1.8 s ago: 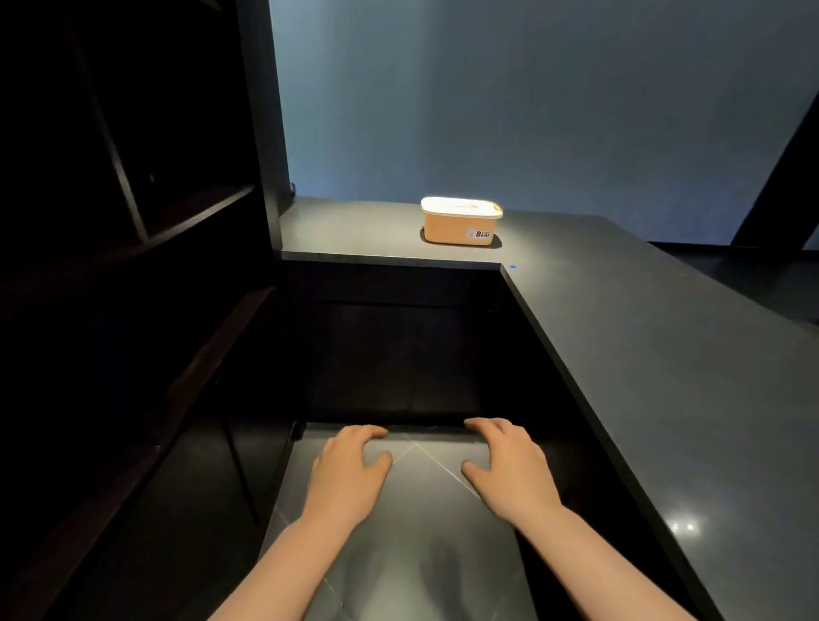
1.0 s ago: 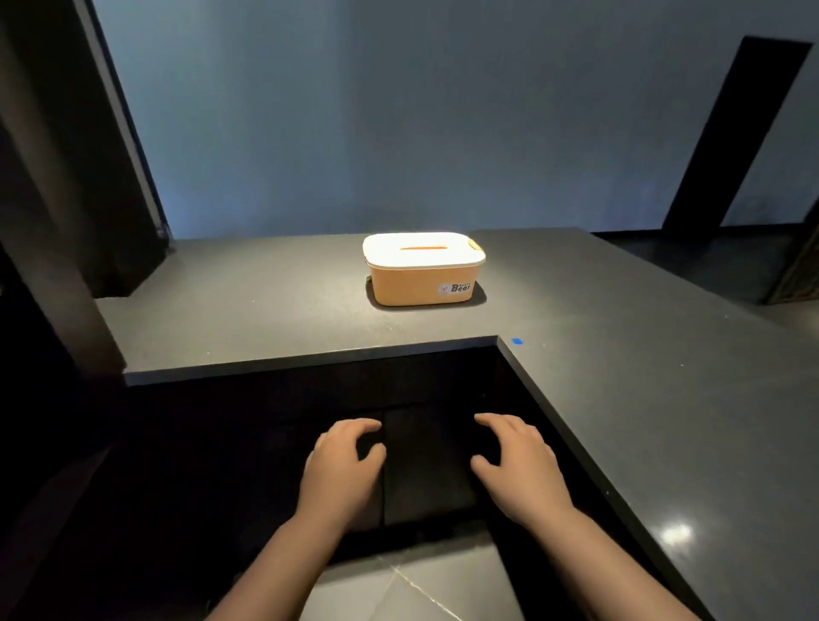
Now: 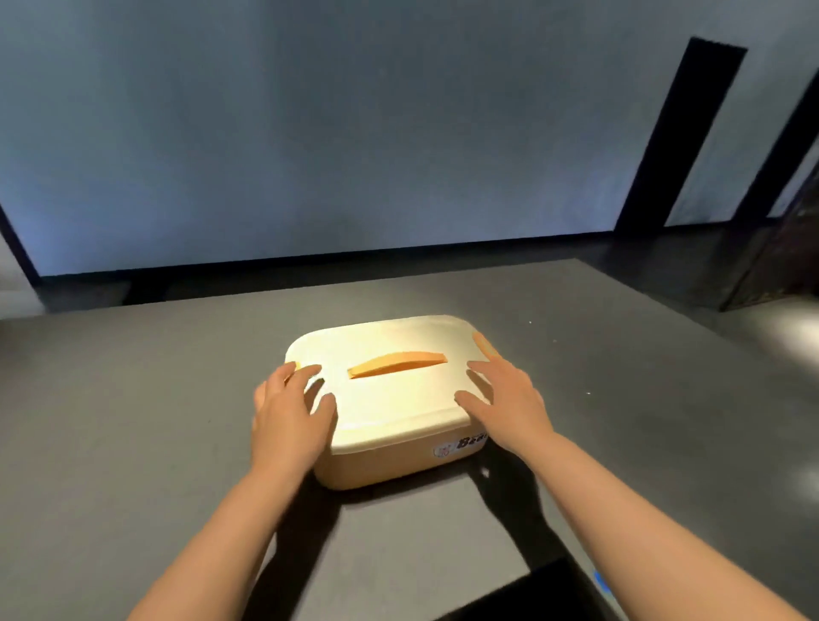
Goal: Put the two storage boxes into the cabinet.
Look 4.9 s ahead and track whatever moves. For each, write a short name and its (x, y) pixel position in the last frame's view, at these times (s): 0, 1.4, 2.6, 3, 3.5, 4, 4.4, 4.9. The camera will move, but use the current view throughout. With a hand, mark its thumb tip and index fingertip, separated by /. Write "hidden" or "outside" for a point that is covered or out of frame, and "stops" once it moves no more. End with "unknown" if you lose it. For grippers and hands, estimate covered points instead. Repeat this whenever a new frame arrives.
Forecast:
orange storage box with cream lid: (394, 397) (448, 440) hidden hidden hidden hidden hidden hidden
left hand: (326, 394)/(319, 368) (379, 375)/(370, 350) unknown
right hand: (458, 390)/(466, 361) (535, 409)/(558, 395) unknown

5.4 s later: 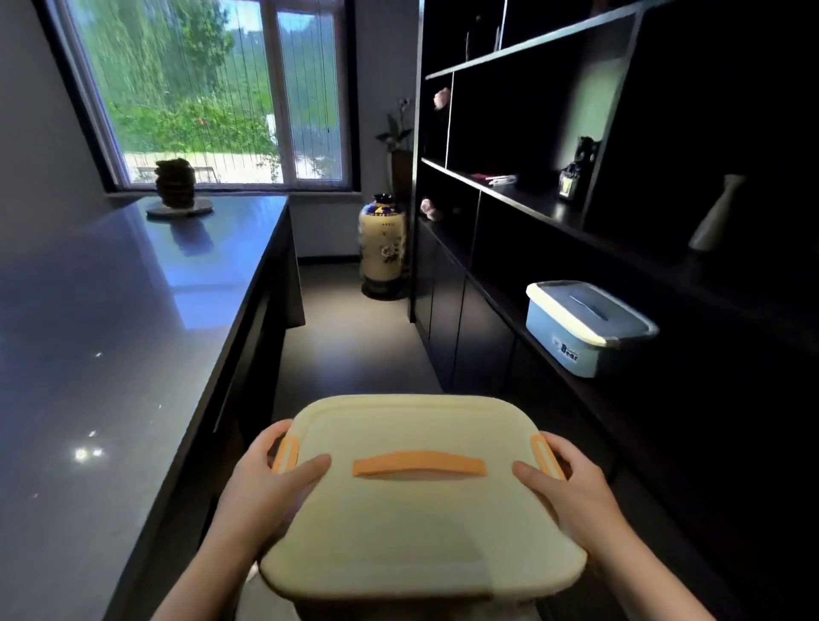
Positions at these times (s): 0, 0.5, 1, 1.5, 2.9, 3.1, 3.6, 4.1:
orange storage box with cream lid: (420, 499) (421, 370) (448, 313) (468, 293) (510, 291) (521, 290) (536, 291) (538, 289)
left hand: (331, 456)/(300, 420) (363, 311)/(348, 296) (414, 264)/(403, 255) (440, 242)/(437, 237) (484, 253)/(489, 258) (496, 252)/(500, 259) (506, 258)/(506, 265) (480, 303)/(498, 297)
right hand: (512, 469)/(528, 438) (473, 340)/(487, 329) (491, 278)/(507, 272) (490, 270)/(504, 259) (476, 257)/(501, 265) (485, 258)/(512, 260) (505, 266)/(525, 264) (494, 332)/(514, 325)

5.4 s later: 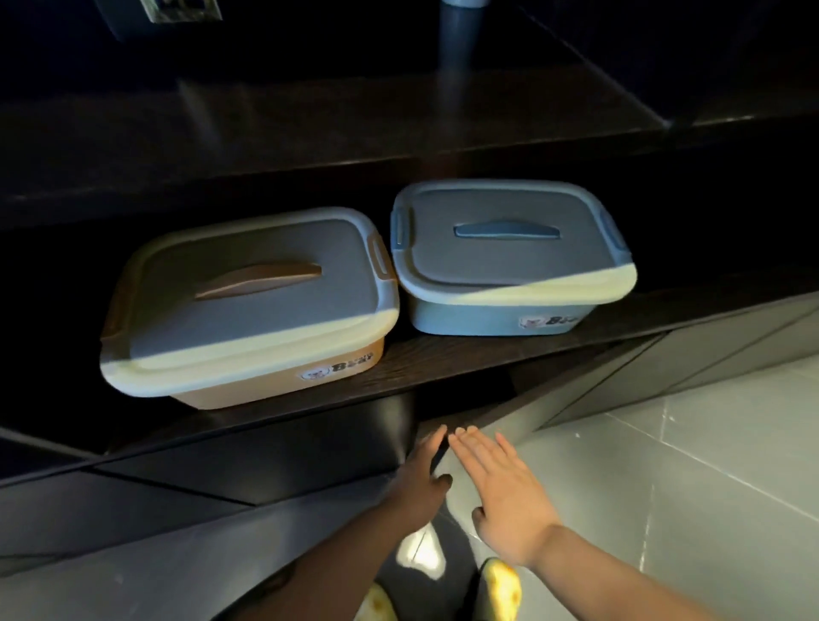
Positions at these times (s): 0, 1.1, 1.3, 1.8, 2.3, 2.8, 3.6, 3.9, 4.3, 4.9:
dark cabinet door, right-hinged: (544, 399) (669, 494) (690, 492) (618, 425) stops
dark cabinet door, left-hinged: (275, 458) (275, 458) (275, 458) (275, 458) (275, 458) (275, 458) (302, 511) (272, 534) (228, 532) (199, 549)
left hand: (446, 478)/(447, 428) outside outside (709, 585)/(696, 540) (446, 482)/(430, 442) (423, 467)/(401, 431) outside outside outside outside
right hand: (473, 499)/(450, 425) outside/(764, 604) outside (777, 618)/(771, 604) (488, 465)/(477, 425) (430, 421)/(432, 387) outside outside outside outside

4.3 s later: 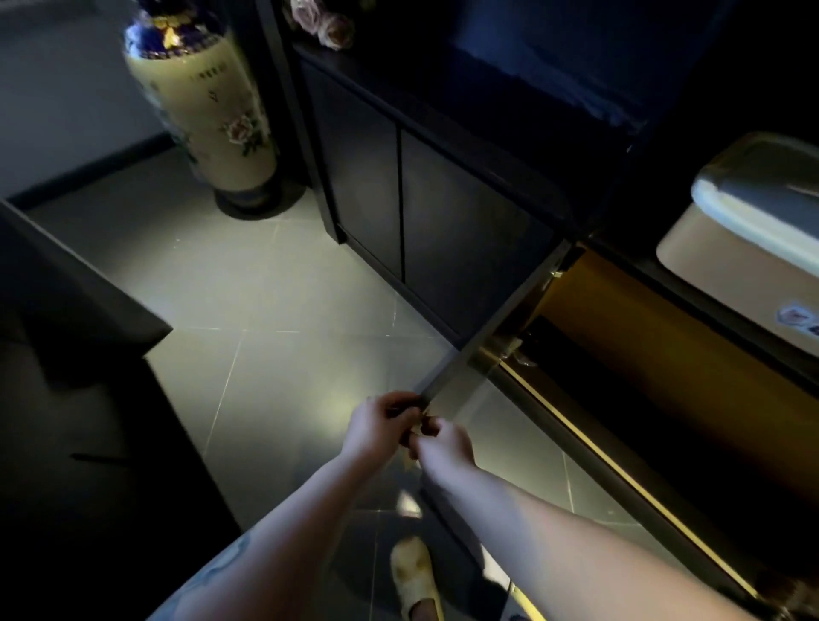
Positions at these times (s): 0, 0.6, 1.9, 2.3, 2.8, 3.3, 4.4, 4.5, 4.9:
orange storage box with cream lid: (755, 237) (755, 237) (797, 252) (782, 277) (763, 282) (719, 372) (589, 450) (588, 442) (588, 424)
dark cabinet door, left-hinged: (480, 352) (447, 344) stops
left hand: (416, 411)/(422, 401) (515, 350)/(527, 327) (729, 214)/(690, 171) (723, 229)/(688, 182) (724, 205)/(693, 170) (668, 299)/(645, 251) (545, 421)/(551, 393) (543, 415)/(551, 388) (552, 404)/(556, 378)
right hand: (412, 432)/(415, 420) (559, 400)/(573, 387) outside outside outside outside (653, 496)/(666, 487) (649, 487)/(660, 477) (631, 460)/(644, 453)

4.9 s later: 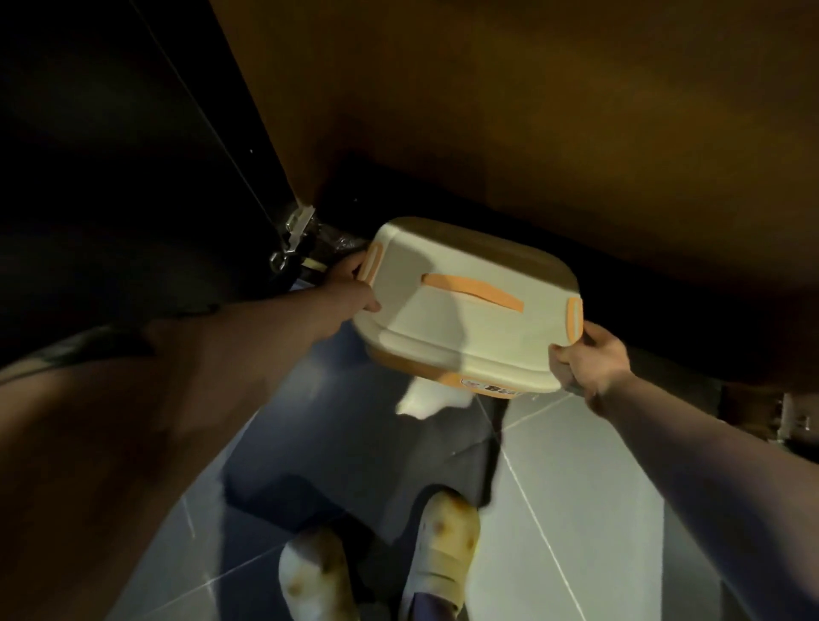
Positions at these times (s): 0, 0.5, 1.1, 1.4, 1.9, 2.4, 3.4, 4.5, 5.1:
orange storage box with cream lid: (466, 307) (471, 277) (470, 252) stops
left hand: (383, 311)/(380, 254) (428, 330)/(433, 277) (430, 297)/(428, 268) (466, 307)/(475, 285) unknown
right hand: (546, 349)/(561, 324) (486, 346)/(486, 302) (481, 321)/(483, 273) (534, 332)/(549, 274) unknown

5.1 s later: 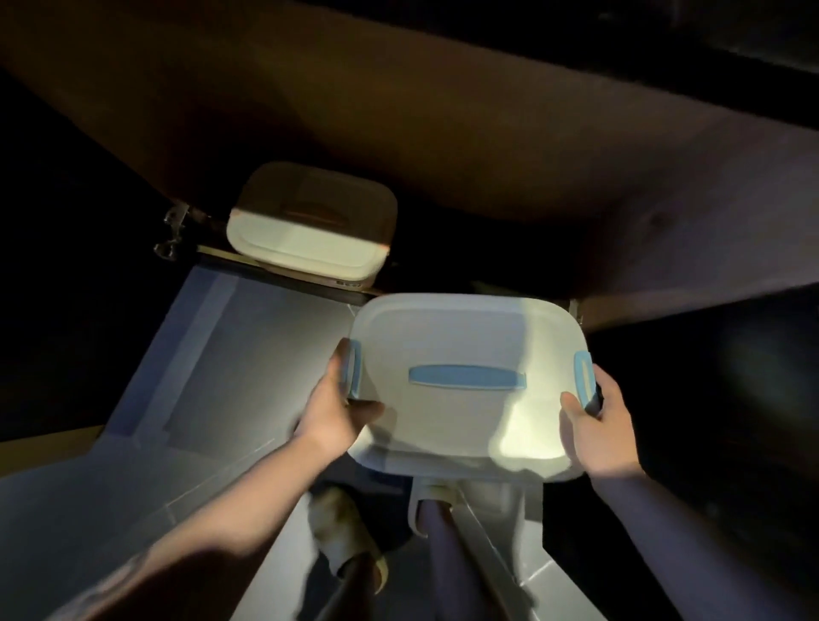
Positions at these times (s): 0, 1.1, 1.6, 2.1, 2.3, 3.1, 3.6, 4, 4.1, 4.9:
blue storage box with pale lid: (466, 387) (475, 281) (472, 262) (459, 250) stops
dark cabinet door, left-hinged: (70, 294) (70, 294) (70, 294) (70, 294) (70, 294) outside outside outside outside outside
left hand: (381, 410)/(351, 344) (438, 299)/(431, 267) (440, 295)/(448, 270) (373, 325)/(368, 300) (295, 291)/(292, 256) unknown
right hand: (566, 397)/(583, 366) (504, 309)/(522, 296) (486, 312)/(482, 277) (456, 349)/(441, 302) (398, 334)/(379, 270) outside outside outside outside (141, 159)/(161, 147)

